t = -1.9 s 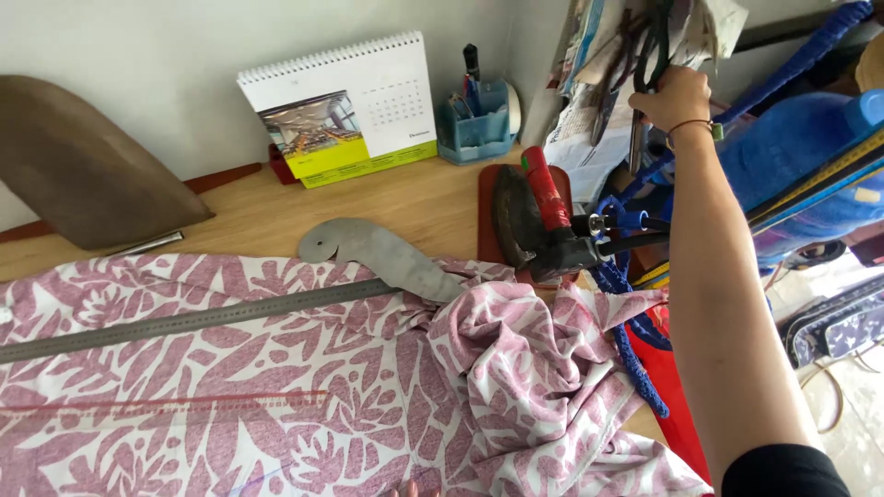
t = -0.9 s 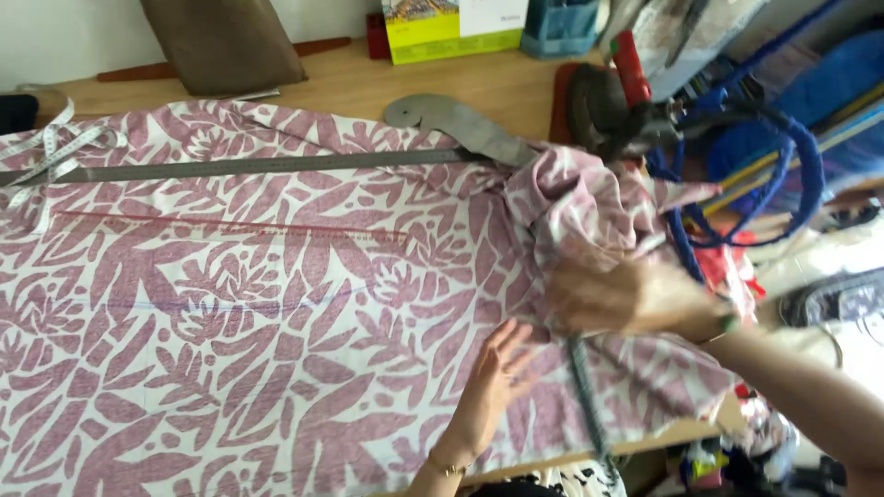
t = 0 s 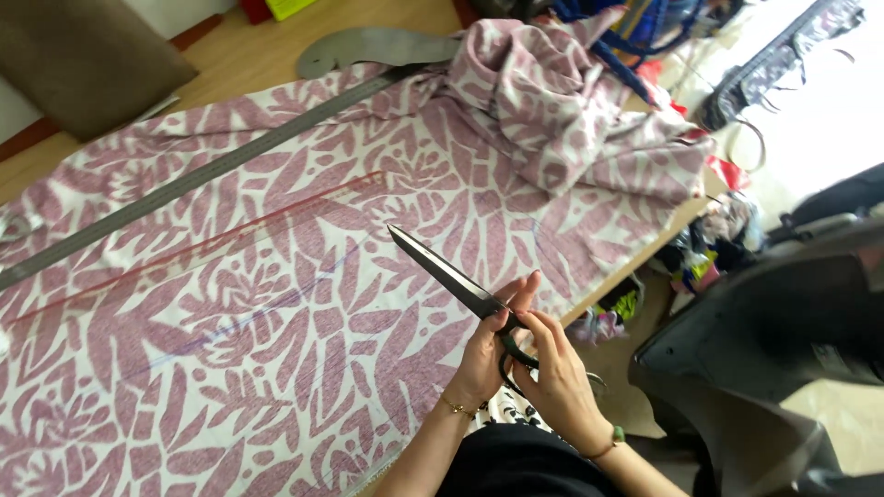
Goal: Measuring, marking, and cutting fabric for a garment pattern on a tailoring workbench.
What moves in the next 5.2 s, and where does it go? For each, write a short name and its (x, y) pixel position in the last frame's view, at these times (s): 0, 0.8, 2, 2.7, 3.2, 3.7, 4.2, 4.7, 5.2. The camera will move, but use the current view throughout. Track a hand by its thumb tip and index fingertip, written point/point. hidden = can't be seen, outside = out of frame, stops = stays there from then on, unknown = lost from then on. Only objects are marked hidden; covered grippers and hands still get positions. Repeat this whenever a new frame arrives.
large tailor's scissors with dark green handles: (495, 309) (659, 385) (677, 379) (666, 367) (646, 354) (649, 356) (646, 349) (641, 344) (627, 332)
left hand: (503, 312)/(523, 281) (560, 294)/(557, 274) (568, 290)/(556, 278) (573, 298)/(560, 285) (576, 302)/(562, 284) (568, 300)/(558, 288) (562, 296)/(560, 282) stops
right hand: (511, 363)/(521, 311) (685, 411)/(663, 387) (702, 395)/(669, 372) (685, 384)/(653, 360) (662, 376)/(644, 350) (669, 370)/(645, 356) (656, 363)/(633, 363) (649, 355)/(634, 363) (632, 344)/(617, 354)

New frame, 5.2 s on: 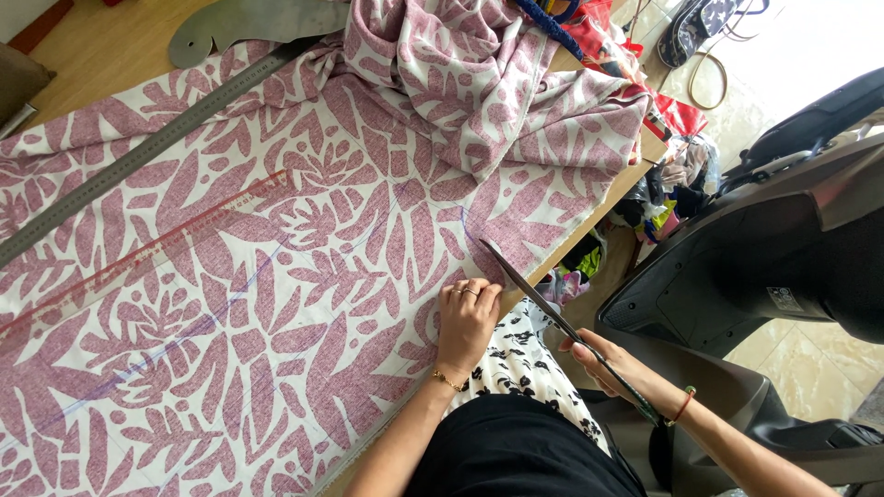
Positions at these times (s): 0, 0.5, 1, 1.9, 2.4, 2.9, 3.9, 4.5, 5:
large tailor's scissors with dark green handles: (569, 331) (565, 326) (560, 322) (540, 321) (529, 317) (517, 323) (496, 321) (485, 315) (480, 313)
left hand: (499, 298)/(497, 288) (497, 295)/(497, 284) (497, 295)/(497, 285) (484, 293)/(482, 287) (478, 292)/(473, 286) (469, 292)/(463, 285) (466, 289)/(460, 287) (461, 288)/(456, 287) (458, 288)/(454, 286)
right hand: (572, 346)/(562, 353) (566, 341)/(556, 346) (558, 337)/(556, 340) (536, 337)/(543, 346) (525, 332)/(532, 343) (514, 336)/(513, 353) (498, 330)/(478, 351) (487, 321)/(466, 344) (481, 317)/(462, 342)

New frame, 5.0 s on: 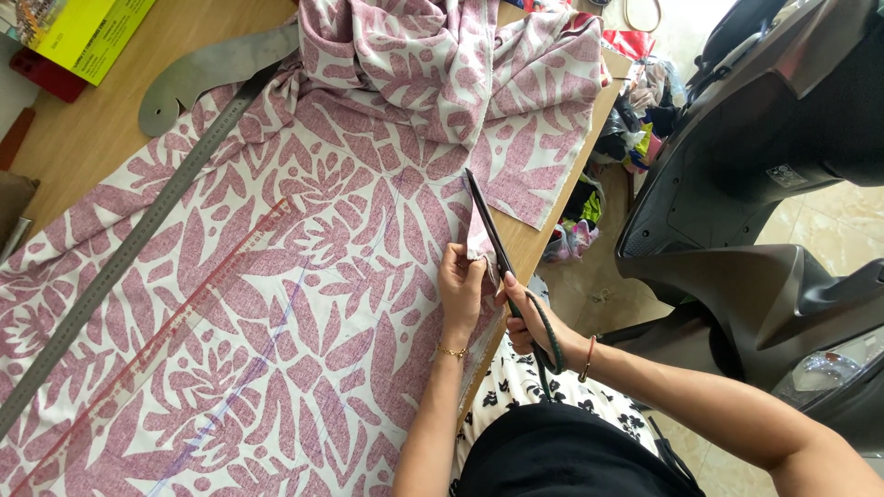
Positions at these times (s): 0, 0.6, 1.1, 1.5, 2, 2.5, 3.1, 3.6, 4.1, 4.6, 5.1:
large tailor's scissors with dark green handles: (508, 273) (510, 271) (539, 257) (570, 214) (577, 172) (573, 168) (553, 167) (534, 165) (531, 161) (534, 158) (521, 99)
left hand: (479, 258)/(475, 258) (483, 258)/(478, 259) (498, 256)/(493, 251) (502, 211)/(480, 188) (509, 201)/(485, 186) (514, 203)/(492, 192) (514, 200)/(490, 189) (514, 192)/(489, 181) (514, 192)/(489, 185) (516, 191)/(492, 184) (517, 174)/(456, 164)
right hand: (510, 277)/(500, 308) (512, 273)/(503, 306) (550, 259)/(531, 291) (587, 217)/(574, 243) (590, 177)/(595, 196) (589, 169)/(587, 191) (565, 170)/(571, 193) (550, 168)/(545, 189) (541, 164)/(551, 189) (545, 164)/(555, 183) (555, 94)/(517, 92)

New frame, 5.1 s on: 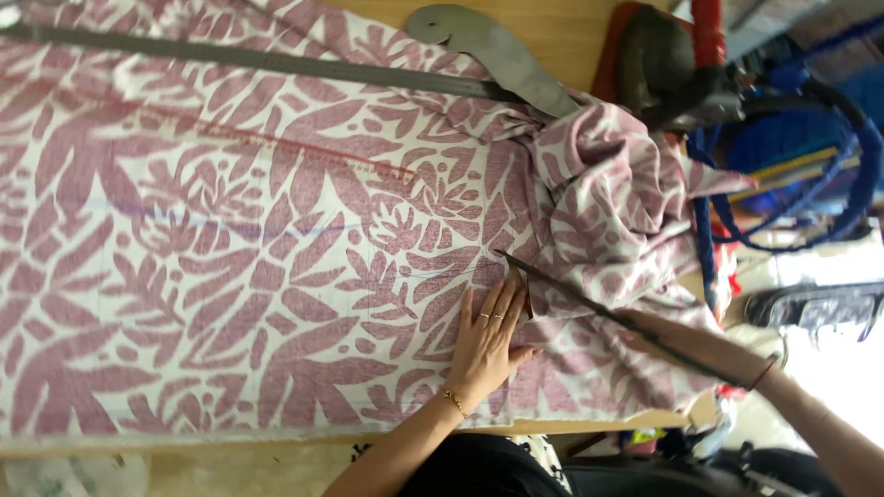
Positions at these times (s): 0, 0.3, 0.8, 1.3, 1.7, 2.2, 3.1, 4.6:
large tailor's scissors with dark green handles: (610, 316) (627, 249) (613, 221) (608, 220) (599, 221) (594, 227) (576, 251) (533, 300)
left hand: (541, 350)/(520, 289) (553, 346)/(529, 284) (565, 339)/(541, 280) (564, 338)/(541, 279) (567, 335)/(543, 275) (567, 334)/(545, 276) (569, 336)/(545, 277) (556, 355)/(533, 303)
right hand: (632, 347)/(614, 309) (655, 272)/(625, 248) (650, 231)/(625, 211) (645, 229)/(619, 208) (633, 234)/(604, 211) (623, 240)/(620, 235) (593, 267)/(596, 263) (541, 324)/(540, 304)

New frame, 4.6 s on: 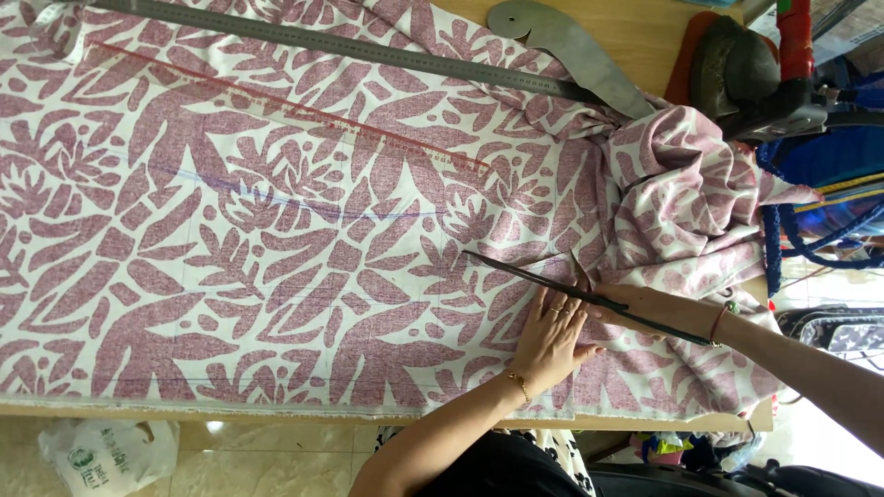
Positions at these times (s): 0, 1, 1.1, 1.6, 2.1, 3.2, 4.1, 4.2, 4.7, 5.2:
large tailor's scissors with dark green handles: (583, 294) (557, 319) (554, 322) (533, 329) (501, 331) (468, 327) (475, 323) (471, 321) (504, 270) (511, 206)
left hand: (603, 348)/(582, 297) (524, 376)/(531, 315) (523, 376)/(531, 317) (521, 378)/(525, 323) (515, 382)/(524, 323) (511, 381)/(528, 330) (517, 392)/(535, 333) (510, 394)/(527, 328) (459, 302)/(429, 251) (464, 294)/(429, 244)
right hand: (592, 317)/(587, 299) (583, 339)/(561, 342) (571, 337)/(552, 347) (529, 358)/(538, 351) (490, 342)/(498, 346) (462, 334)/(461, 340) (471, 330)/(465, 359) (472, 323)/(465, 358) (512, 279)/(502, 293) (536, 224)/(524, 233)

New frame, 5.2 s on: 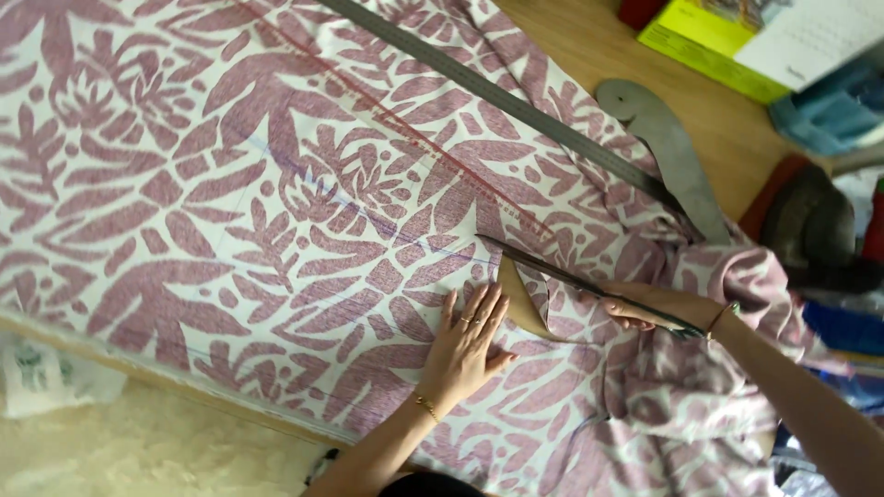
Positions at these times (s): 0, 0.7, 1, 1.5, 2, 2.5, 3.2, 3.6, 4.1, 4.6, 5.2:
large tailor's scissors with dark green handles: (591, 286) (596, 274) (598, 274) (590, 267) (572, 262) (567, 260) (541, 257) (520, 252) (509, 255) (491, 256) (454, 245)
left hand: (517, 356)/(503, 295) (531, 362)/(517, 299) (532, 361)/(520, 298) (537, 360)/(524, 299) (540, 360)/(525, 299) (543, 360)/(528, 298) (544, 362)/(530, 300) (541, 364)/(529, 301) (489, 330)/(475, 270) (470, 342)/(457, 279) (464, 343)/(454, 282)
right hand: (615, 317)/(591, 315) (613, 300)/(591, 292) (614, 295)/(594, 293) (601, 284)/(589, 286) (590, 284)/(581, 286) (579, 275)/(574, 270) (548, 275)/(549, 273) (530, 273)/(525, 252) (516, 272)/(513, 262) (488, 270)/(489, 271) (456, 259)/(455, 271)

